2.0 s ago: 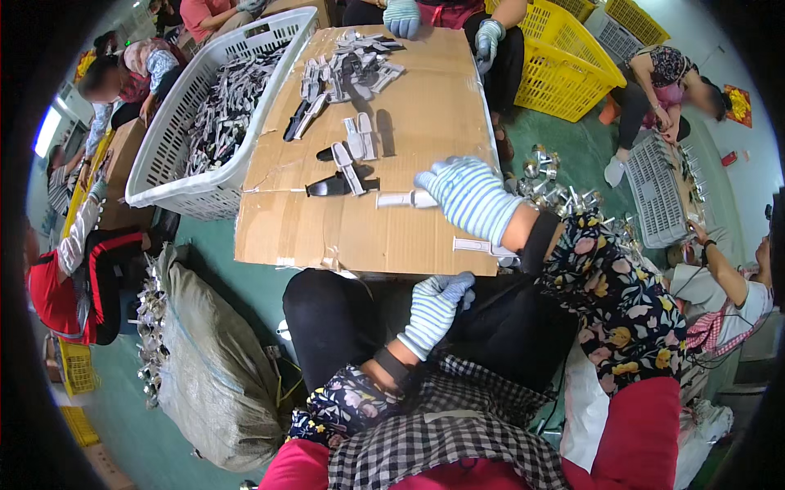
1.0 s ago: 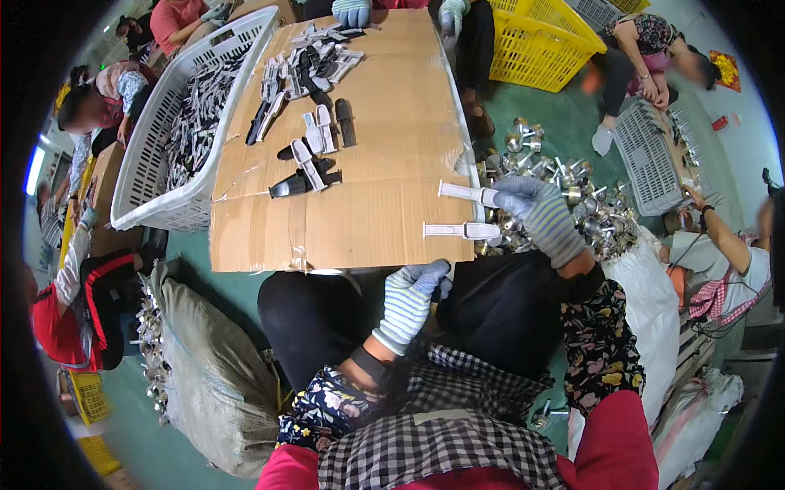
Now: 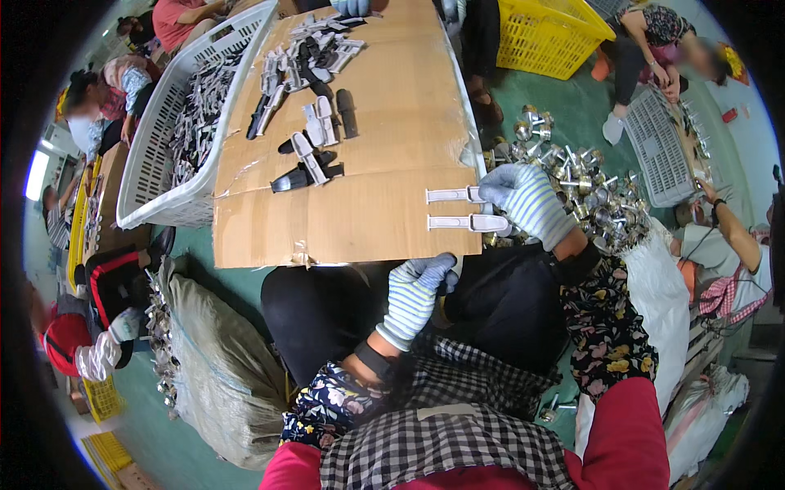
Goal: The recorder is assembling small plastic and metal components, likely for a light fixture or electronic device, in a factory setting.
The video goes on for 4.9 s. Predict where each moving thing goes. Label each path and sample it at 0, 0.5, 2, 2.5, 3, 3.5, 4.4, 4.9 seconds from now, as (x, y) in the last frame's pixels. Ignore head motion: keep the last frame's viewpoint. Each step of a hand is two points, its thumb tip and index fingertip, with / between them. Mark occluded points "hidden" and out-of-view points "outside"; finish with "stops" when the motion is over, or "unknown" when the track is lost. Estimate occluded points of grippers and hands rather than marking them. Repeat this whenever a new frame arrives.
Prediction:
black plastic handle part: (308, 178) (308, 178) (465, 170) stops
black plastic handle part: (302, 173) (302, 173) (302, 173) (302, 173) (302, 173) (302, 173) (443, 150) (455, 146)
right hand: (483, 192)/(484, 190) (388, 213)/(359, 169) (491, 165)/(487, 162) (487, 165)/(485, 163) (487, 169)/(487, 165) (491, 155)/(504, 136) (467, 146)/(466, 136) (474, 138)/(477, 136)

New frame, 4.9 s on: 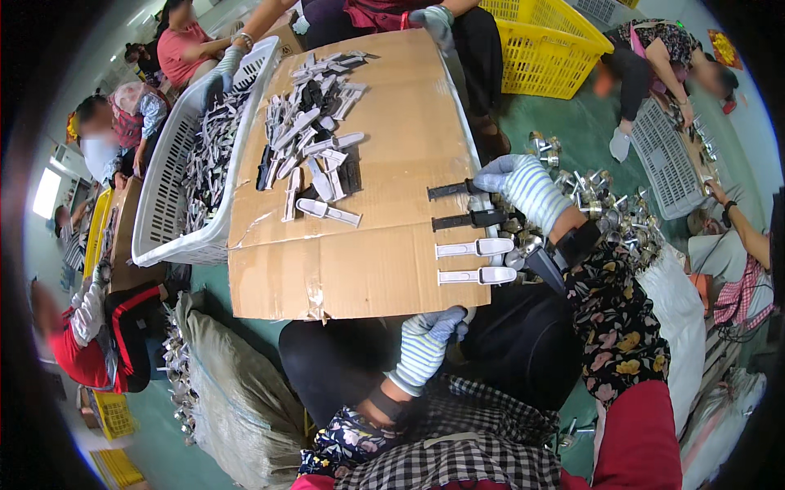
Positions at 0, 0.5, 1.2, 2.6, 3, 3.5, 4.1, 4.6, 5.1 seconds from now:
white plastic handle part: (328, 212) (328, 212) (328, 212) (457, 149) (457, 164) stops
right hand: (478, 182)/(481, 179) (475, 186)/(479, 187) (390, 256)/(393, 227) (488, 149)/(481, 134) (475, 159)/(473, 154) (475, 161)/(476, 157) (476, 162)/(475, 158) (477, 163)/(481, 158) (477, 154)/(483, 140)

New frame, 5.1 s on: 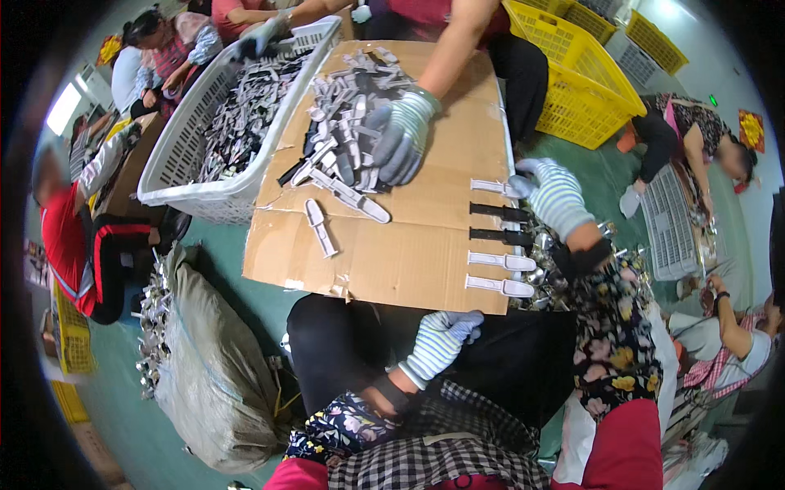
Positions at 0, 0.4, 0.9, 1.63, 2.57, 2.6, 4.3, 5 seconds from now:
white plastic handle part: (363, 203) (366, 209) (512, 156) (493, 168) stops
left hand: (476, 320)/(482, 318) (469, 323)/(473, 319) (477, 321)/(481, 323) (471, 326)/(477, 331) (472, 326)/(477, 324) (472, 325)/(477, 324) (459, 319)/(464, 315) (465, 312)/(471, 313)
right hand: (517, 181)/(523, 170) (372, 212)/(384, 194) (526, 168)/(529, 160) (505, 170)/(504, 167) (502, 171)/(507, 169) (502, 172)/(507, 169) (584, 337)/(582, 331) (549, 401)/(556, 380)

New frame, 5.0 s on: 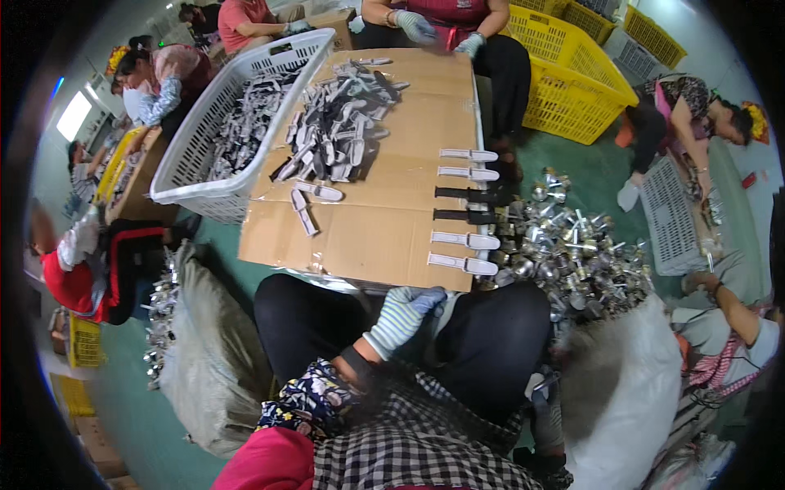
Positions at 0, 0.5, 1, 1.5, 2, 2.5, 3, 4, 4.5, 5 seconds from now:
metal cylinder fixture with stem: hidden (577, 303) (451, 241) (445, 243) (448, 245) (449, 241) (449, 219) (460, 198) (466, 190) (464, 176)
left hand: (439, 294)/(445, 296) (447, 297)/(452, 299) (454, 300)/(458, 302) (455, 302)/(461, 308) (449, 285)/(452, 281) (452, 269)/(426, 209) (456, 238)/(446, 212) (444, 204)/(457, 202) (454, 182)/(462, 173) (454, 165)/(460, 165)
right hand: (535, 395)/(545, 374) (556, 329)/(594, 281) (456, 261)/(458, 219) (452, 266)/(441, 229) (457, 272)/(441, 231) (449, 258)/(445, 229) (452, 257)/(456, 207) (452, 223)/(452, 172) (462, 207)/(457, 170) (457, 195)/(459, 140)

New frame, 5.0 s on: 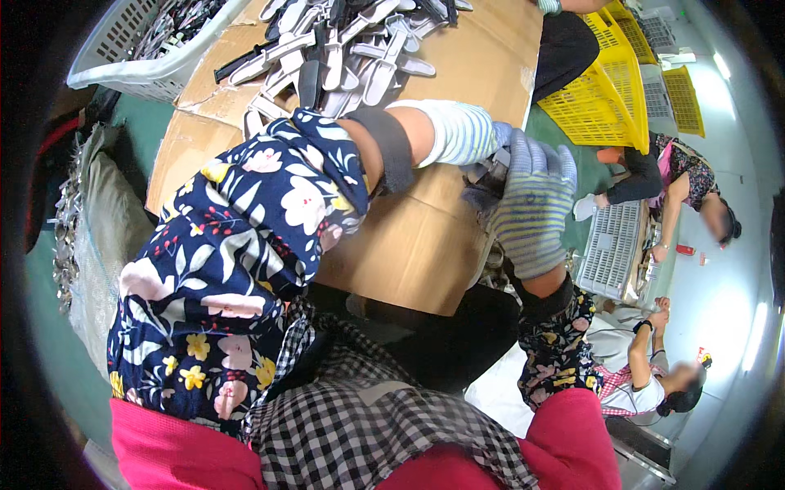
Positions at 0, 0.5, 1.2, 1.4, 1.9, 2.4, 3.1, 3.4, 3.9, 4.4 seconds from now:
metal cylinder fixture with stem: (494, 171) (485, 151) (511, 142) (508, 129) (502, 105) (524, 72) (485, 145) (481, 130) (510, 94) (527, 64)
left hand: (487, 149)/(490, 149) (447, 78)/(468, 49) (518, 118)/(497, 93) (515, 131)/(497, 118) (506, 86)/(492, 83) (523, 59)/(507, 55) (488, 135)/(483, 124) (497, 98)/(457, 107) (530, 70)/(500, 75) (538, 46)/(518, 47)
right hand: (475, 190)/(519, 133) (489, 164)/(501, 127) (488, 166)/(502, 141) (487, 158)/(503, 133) (506, 128)/(522, 105) (523, 94)/(516, 79) (490, 162)/(502, 130) (471, 173)/(512, 119) (511, 113)/(531, 96) (529, 78)/(533, 70)

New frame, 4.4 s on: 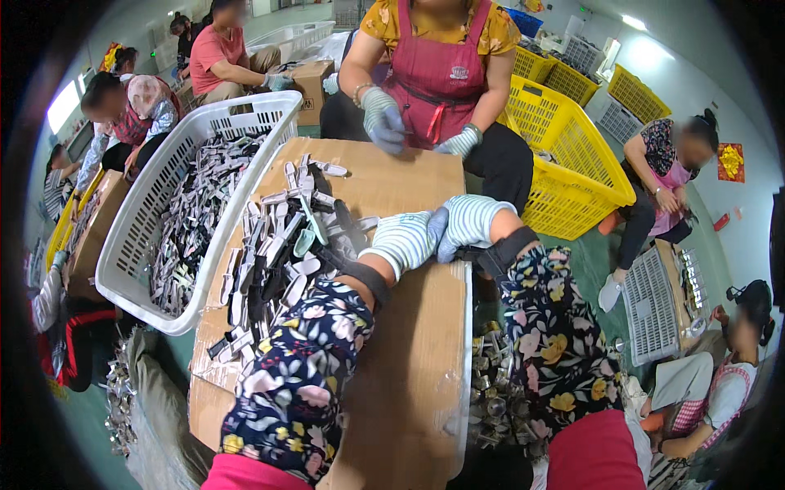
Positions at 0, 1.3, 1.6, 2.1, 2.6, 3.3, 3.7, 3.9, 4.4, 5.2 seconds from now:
metal cylinder fixture with stem: (444, 239) (440, 217) (438, 208) (440, 202) (432, 302) (428, 423) (400, 451) (383, 467) outside (299, 482)
left hand: (443, 216)/(434, 220) (436, 197)/(424, 203) (435, 182)/(422, 191) (432, 173)/(420, 191) (424, 275)/(413, 276) (396, 432)/(406, 411) (355, 467)/(374, 447) outside/(345, 485) outside outside
right hand: (446, 259)/(454, 240) (443, 241)/(447, 211) (441, 227)/(446, 196) (446, 224)/(452, 207) (440, 334)/(450, 291) (415, 444)/(407, 393) (507, 380)/(439, 370) (487, 469)/(436, 429) outside outside

